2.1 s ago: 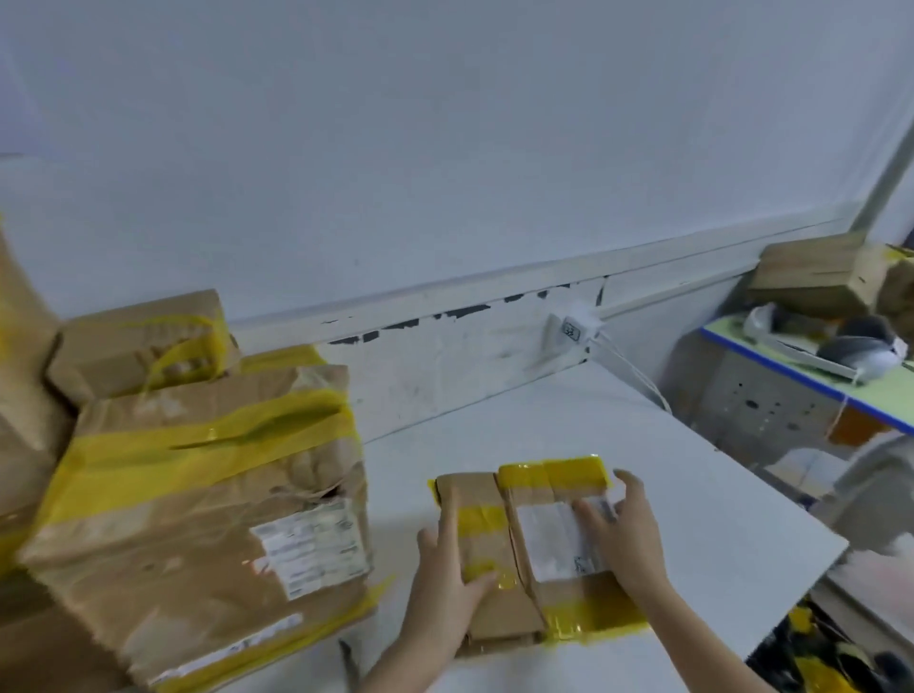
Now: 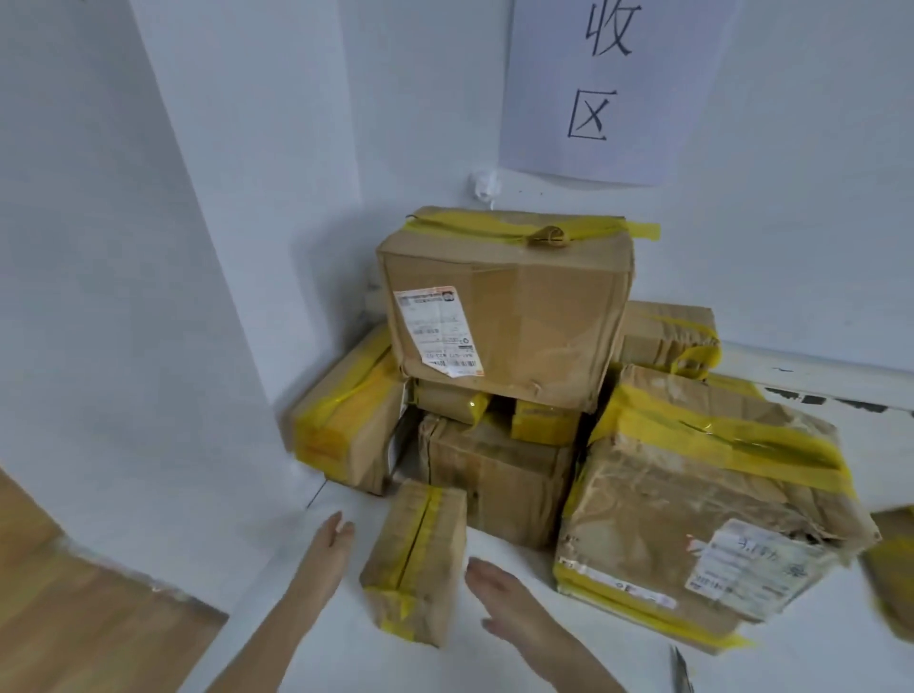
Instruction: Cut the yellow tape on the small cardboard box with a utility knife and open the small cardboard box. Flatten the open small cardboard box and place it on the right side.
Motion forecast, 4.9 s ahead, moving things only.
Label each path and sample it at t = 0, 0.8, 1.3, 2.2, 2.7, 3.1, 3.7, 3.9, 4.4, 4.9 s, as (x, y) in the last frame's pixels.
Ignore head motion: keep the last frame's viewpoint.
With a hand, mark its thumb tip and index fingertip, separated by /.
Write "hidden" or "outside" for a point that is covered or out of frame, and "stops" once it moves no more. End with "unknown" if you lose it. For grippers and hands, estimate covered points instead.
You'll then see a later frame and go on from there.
small cardboard box with yellow tape: (416, 560) outside outside outside outside outside outside outside (521, 675) (502, 678)
black and silver utility knife: (681, 672) (681, 672) outside (558, 645) (544, 644) (570, 685) outside outside (611, 692) (600, 672)
left hand: (343, 526)/(340, 515) outside outside/(485, 599) (507, 666)/(498, 645) (508, 664)/(496, 645) (506, 661)/(495, 643) (525, 653)/(553, 602) (525, 653)/(555, 604) (504, 655)/(490, 621) (487, 634)/(477, 596)
right hand: (467, 563)/(462, 559) outside/(561, 654) outside (601, 663)/(547, 601) (599, 658)/(543, 609) (629, 678)/(578, 655) outside outside outside (627, 668)/(603, 637)

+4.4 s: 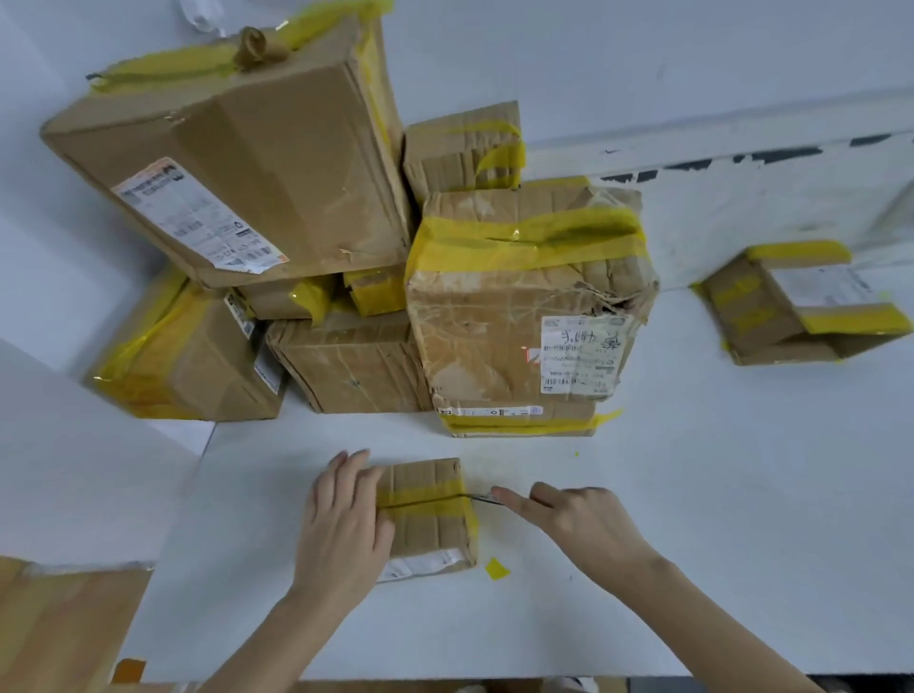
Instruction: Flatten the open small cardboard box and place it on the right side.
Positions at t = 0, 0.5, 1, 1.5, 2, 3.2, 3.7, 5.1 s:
black and silver utility knife: (494, 500) (491, 481) (477, 487) (489, 515) (504, 548) (523, 488) (477, 466) (507, 501)
left hand: (380, 512)/(377, 488) (380, 498)/(369, 470) (377, 496)/(367, 468) (380, 491)/(366, 459) (379, 490)/(368, 461) (381, 489)/(341, 468) (384, 489)/(370, 475) (401, 493)/(372, 464)
right hand: (617, 586)/(523, 519) (496, 478)/(478, 461) (493, 493)/(477, 470) (500, 519)/(484, 494) (512, 552)/(491, 531) (537, 493)/(504, 472) (484, 463)/(460, 459) (518, 506)/(494, 488)

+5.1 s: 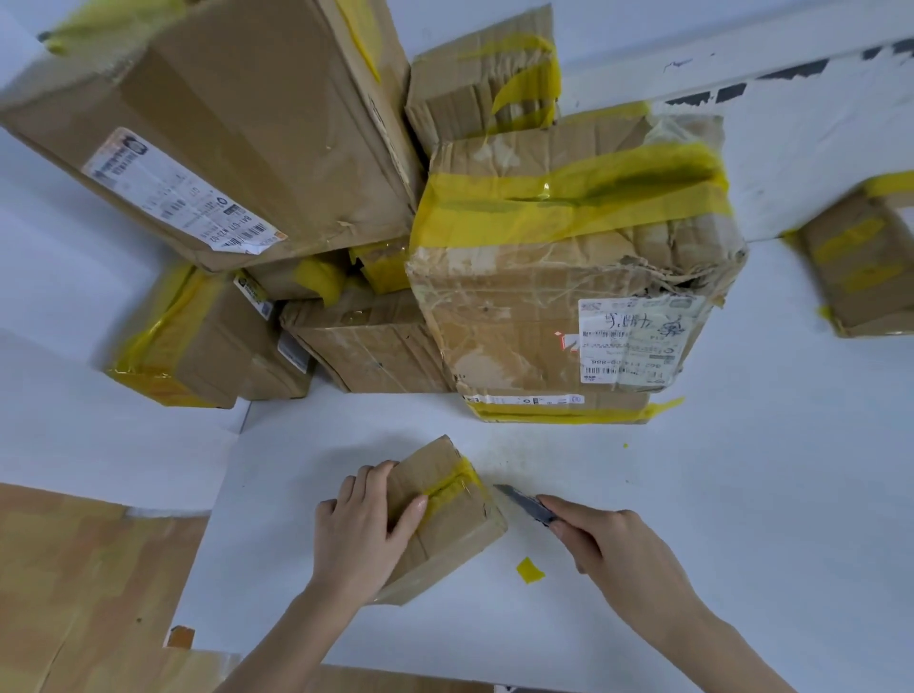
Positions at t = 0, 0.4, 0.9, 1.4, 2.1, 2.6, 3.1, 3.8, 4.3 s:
small cardboard box with yellow tape: (431, 519) (404, 532) (441, 554) (444, 548) (438, 551) (476, 541) (459, 553) (466, 486) (467, 480)
black and silver utility knife: (537, 510) (560, 494) (526, 484) (563, 519) (563, 519) (530, 489) (564, 492) (596, 514) (558, 508)
left hand: (419, 496)/(395, 455) (382, 499)/(356, 497) (421, 494)/(362, 465) (430, 485)/(370, 450) (394, 500)/(403, 472) (437, 496)/(402, 442) (414, 641)/(427, 568) (455, 561)/(438, 489) (463, 558)/(446, 483)
right hand: (552, 513)/(524, 490) (587, 514)/(570, 455) (522, 485)/(534, 425) (436, 508)/(457, 516) (433, 618)/(451, 528) (536, 486)/(527, 462) (570, 493)/(587, 474) (597, 538)/(577, 494) (574, 510)/(547, 473)

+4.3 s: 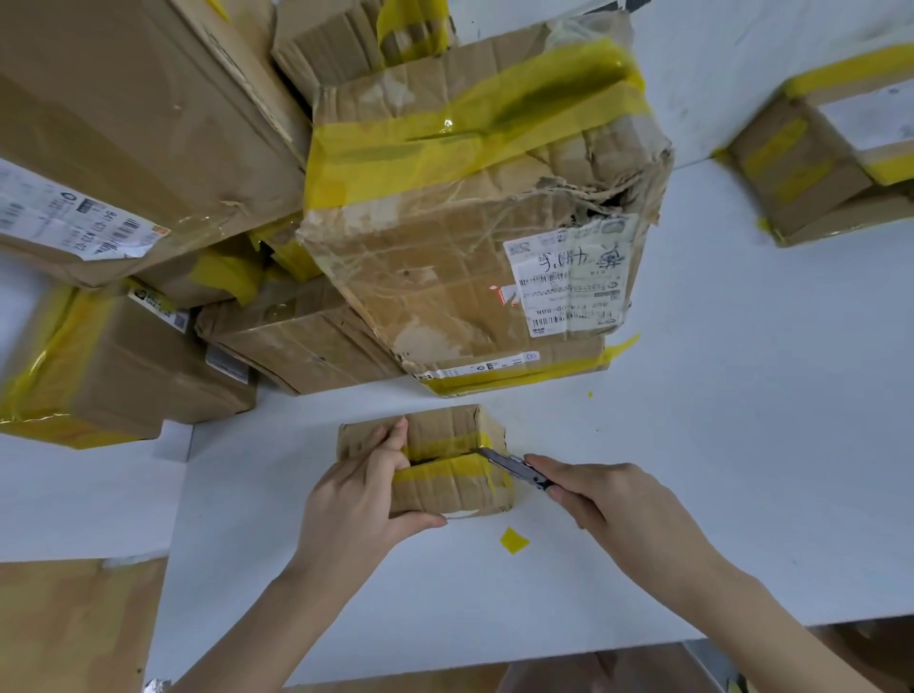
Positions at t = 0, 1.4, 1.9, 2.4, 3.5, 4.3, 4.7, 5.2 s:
small cardboard box with yellow tape: (428, 463) (423, 497) (424, 493) (426, 498) (435, 504) (433, 510) (448, 502) (407, 573)
black and silver utility knife: (526, 473) (522, 513) (535, 502) (556, 448) hidden hidden hidden (586, 448)
left hand: (439, 545)/(404, 471) (418, 491)/(437, 425) (400, 432)/(447, 404) (357, 420)/(373, 409) (376, 575)/(387, 530) (431, 567)/(462, 552) (465, 596)/(436, 577) (379, 634)/(347, 640)
right hand: (543, 472)/(510, 439) (635, 552)/(525, 519) (632, 545)/(529, 506) (579, 486)/(561, 421) (510, 450)/(459, 377) (433, 415)/(440, 394) (437, 397)/(427, 381) (430, 445)/(408, 430)

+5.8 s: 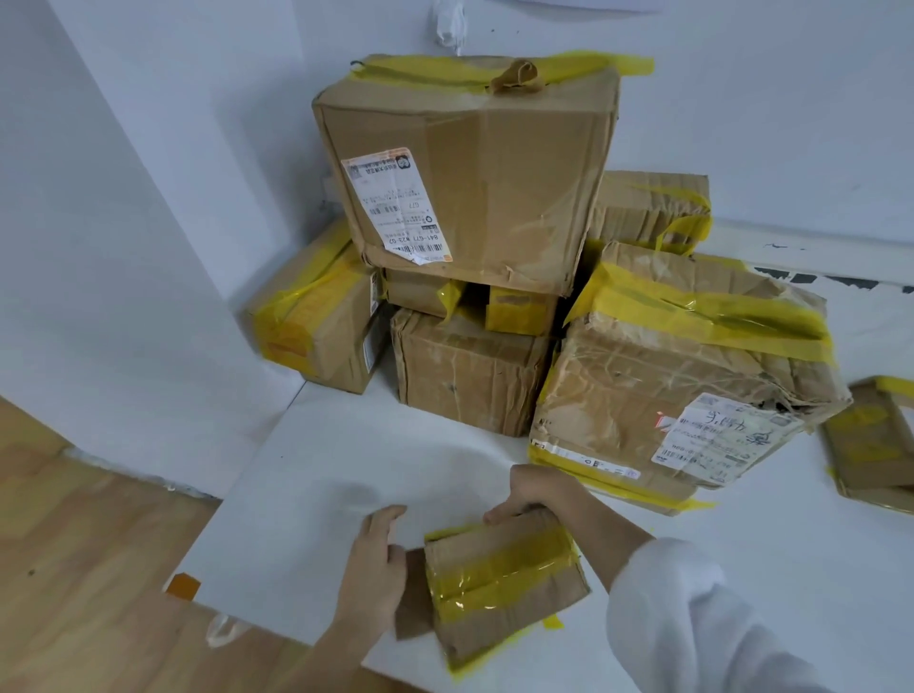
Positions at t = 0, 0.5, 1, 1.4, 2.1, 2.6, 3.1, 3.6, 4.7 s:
small cardboard box with yellow tape: (497, 583) (485, 574) (538, 557) (540, 559) (522, 565) (518, 565) (518, 564) (531, 568) (507, 560)
black and silver utility knife: (623, 575) (623, 575) (597, 544) (646, 557) (528, 488) (525, 493) (538, 528) (567, 579) (582, 565)
left hand: (389, 539)/(410, 506) (464, 539)/(447, 500) (528, 540)/(442, 469) (499, 507)/(487, 474) (496, 496)/(488, 479) (489, 488)/(486, 484) (495, 476)/(481, 485) (483, 498)/(546, 464) (475, 520)/(461, 500)
right hand: (481, 516)/(519, 502) (506, 444)/(517, 462) (621, 546)/(620, 542) (649, 549)/(636, 558) (579, 516)/(540, 463) (562, 510)/(544, 488) (583, 546)/(553, 517) (629, 604)/(580, 550) (612, 581)/(597, 544)

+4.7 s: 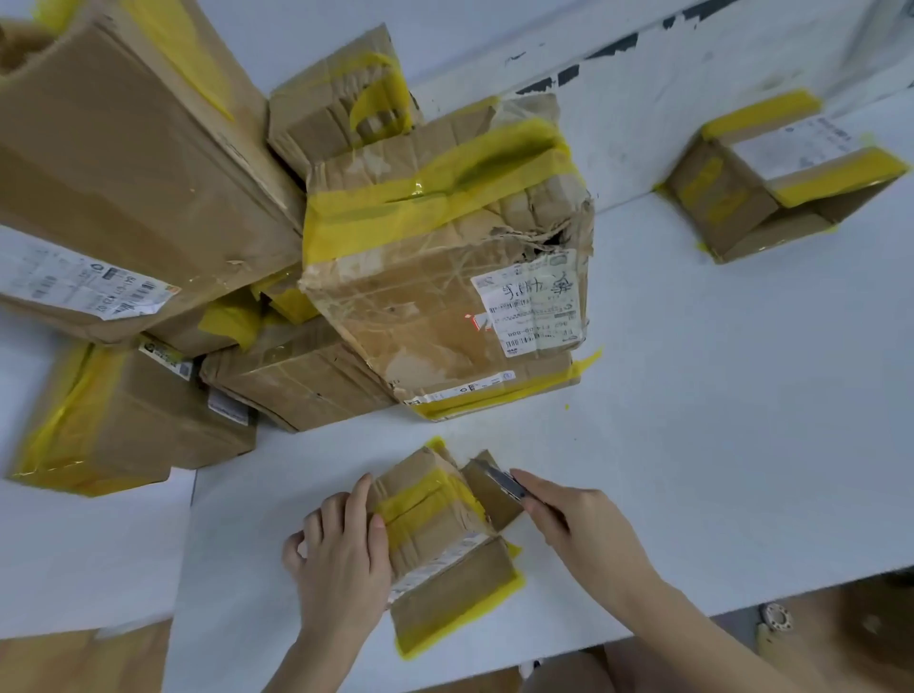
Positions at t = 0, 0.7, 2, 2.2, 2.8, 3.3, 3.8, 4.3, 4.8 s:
small cardboard box with yellow tape: (431, 532) (433, 533) (388, 550) (379, 565) (404, 549) (412, 541) stops
black and silver utility knife: (510, 486) (473, 485) (455, 509) (430, 495) (466, 461) (450, 480) (448, 499) (459, 511) (535, 474)
left hand: (370, 522)/(365, 503) (371, 520)/(360, 476) (369, 551)/(277, 527) (365, 539)/(278, 495) (344, 519)/(334, 485) (342, 534)/(337, 508) (341, 527)/(335, 501) (342, 523)/(335, 497) (348, 522)/(335, 500)
right hand: (525, 493)/(499, 466) (490, 480)/(461, 463) (451, 522)/(438, 513) (430, 511)/(415, 507) (472, 456)/(443, 442) (467, 475)/(432, 461) (473, 480)/(442, 472) (478, 498)/(443, 491) (539, 490)/(515, 441)

